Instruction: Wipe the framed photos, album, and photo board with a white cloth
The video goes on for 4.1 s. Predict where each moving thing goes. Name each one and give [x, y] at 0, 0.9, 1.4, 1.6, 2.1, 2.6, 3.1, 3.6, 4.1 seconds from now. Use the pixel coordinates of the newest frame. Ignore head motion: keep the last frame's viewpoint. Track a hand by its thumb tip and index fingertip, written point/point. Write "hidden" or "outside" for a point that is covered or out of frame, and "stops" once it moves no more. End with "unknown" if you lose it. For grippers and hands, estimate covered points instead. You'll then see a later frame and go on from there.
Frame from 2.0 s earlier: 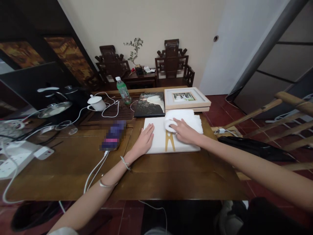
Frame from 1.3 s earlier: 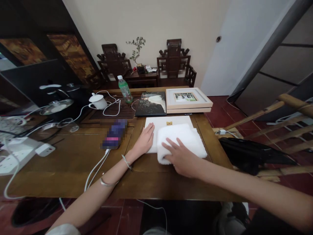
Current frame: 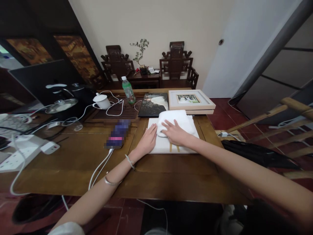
folded white cloth: [174, 123] [171, 124] [174, 138] [175, 126] [159, 119] [197, 124] [199, 135] [193, 122] [204, 145]
left hand: [156, 134]/[159, 127] [153, 128]/[154, 120] [156, 130]/[157, 124] [157, 133]/[159, 126] stops
right hand: [169, 136]/[162, 132] [164, 136]/[158, 133] [173, 150]/[166, 154] [172, 134]/[165, 135] [155, 119]/[152, 122] [195, 124]/[188, 124] [202, 149]/[193, 148] [193, 129]/[185, 129] [208, 161]/[193, 159]

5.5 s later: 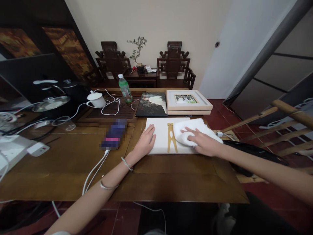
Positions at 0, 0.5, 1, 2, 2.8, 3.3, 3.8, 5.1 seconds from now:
folded white cloth: [195, 133] [191, 122] [196, 136] [189, 121] [199, 145] [190, 121] [203, 154] [177, 131]
right hand: [199, 146]/[187, 144] [192, 134]/[182, 132] [198, 151]/[187, 149] [187, 131]/[179, 127] [201, 160]/[187, 157] [189, 127]/[180, 126] [208, 173]/[192, 170] [173, 142]/[163, 139]

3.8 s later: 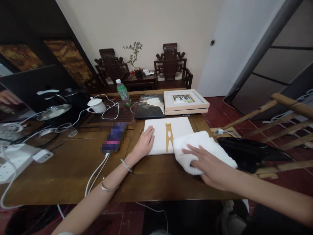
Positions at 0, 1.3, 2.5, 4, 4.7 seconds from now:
folded white cloth: [201, 151] [175, 131] [167, 125] [184, 120] [192, 129]
left hand: [154, 136]/[156, 129] [154, 136]/[156, 129] [148, 129]/[151, 123] unknown
right hand: [206, 170]/[191, 168] [171, 141]/[162, 140] [161, 136]/[154, 135] [177, 117]/[172, 117] [194, 136]/[187, 137]

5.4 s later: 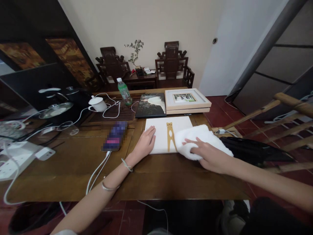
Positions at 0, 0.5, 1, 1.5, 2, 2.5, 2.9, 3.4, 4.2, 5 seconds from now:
folded white cloth: [200, 142] [191, 124] [193, 130] [200, 140] [183, 125] [185, 147] [175, 122] [180, 148] [166, 133] [168, 121]
left hand: [155, 136]/[157, 129] [155, 136]/[157, 129] [155, 136]/[157, 129] [155, 136]/[158, 129] [155, 136]/[157, 128] [155, 136]/[157, 128] [154, 136]/[157, 128] [154, 136]/[157, 128] [147, 128]/[151, 121] [155, 135]/[158, 129]
right hand: [206, 158]/[192, 158] [190, 130]/[182, 130] [194, 138]/[185, 138] [201, 150]/[190, 149] [177, 131]/[168, 129] [183, 166]/[170, 164] [169, 130]/[161, 128] [174, 166]/[164, 163] [162, 148]/[155, 149] [158, 124]/[156, 124]

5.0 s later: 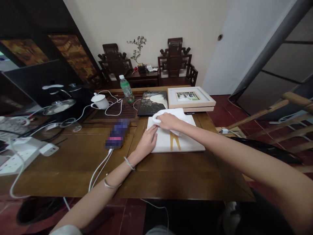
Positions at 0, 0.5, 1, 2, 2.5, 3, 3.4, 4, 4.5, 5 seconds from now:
folded white cloth: [171, 120] [176, 118] [205, 137] [201, 136] [197, 128] [195, 126] [207, 146] [187, 124] [189, 151] [179, 121]
right hand: [161, 123]/[159, 123] [168, 118]/[164, 118] [211, 149]/[199, 151] [206, 150]/[194, 150] [198, 135]/[189, 134] [197, 135]/[187, 134] [215, 166]/[199, 167] [179, 129]/[172, 126] [186, 173]/[173, 170] [173, 130]/[165, 127]

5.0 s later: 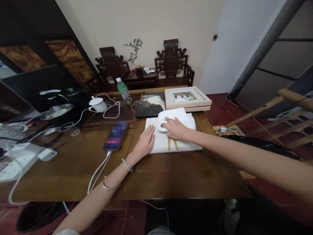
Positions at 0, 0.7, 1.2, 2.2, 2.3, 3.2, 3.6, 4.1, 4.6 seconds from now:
folded white cloth: [176, 121] [180, 143] [165, 128] [157, 120] [159, 120] [202, 141] [189, 118] [200, 141] [192, 127]
left hand: [155, 136]/[157, 128] [155, 135]/[157, 128] [145, 126]/[150, 121] [154, 135]/[158, 129] stops
right hand: [170, 130]/[163, 128] [175, 159]/[166, 157] [162, 141]/[154, 142] [148, 123]/[146, 124] [149, 122]/[148, 123] [211, 156]/[197, 158] [187, 123]/[181, 123] [206, 158]/[193, 159] [192, 133]/[185, 133]

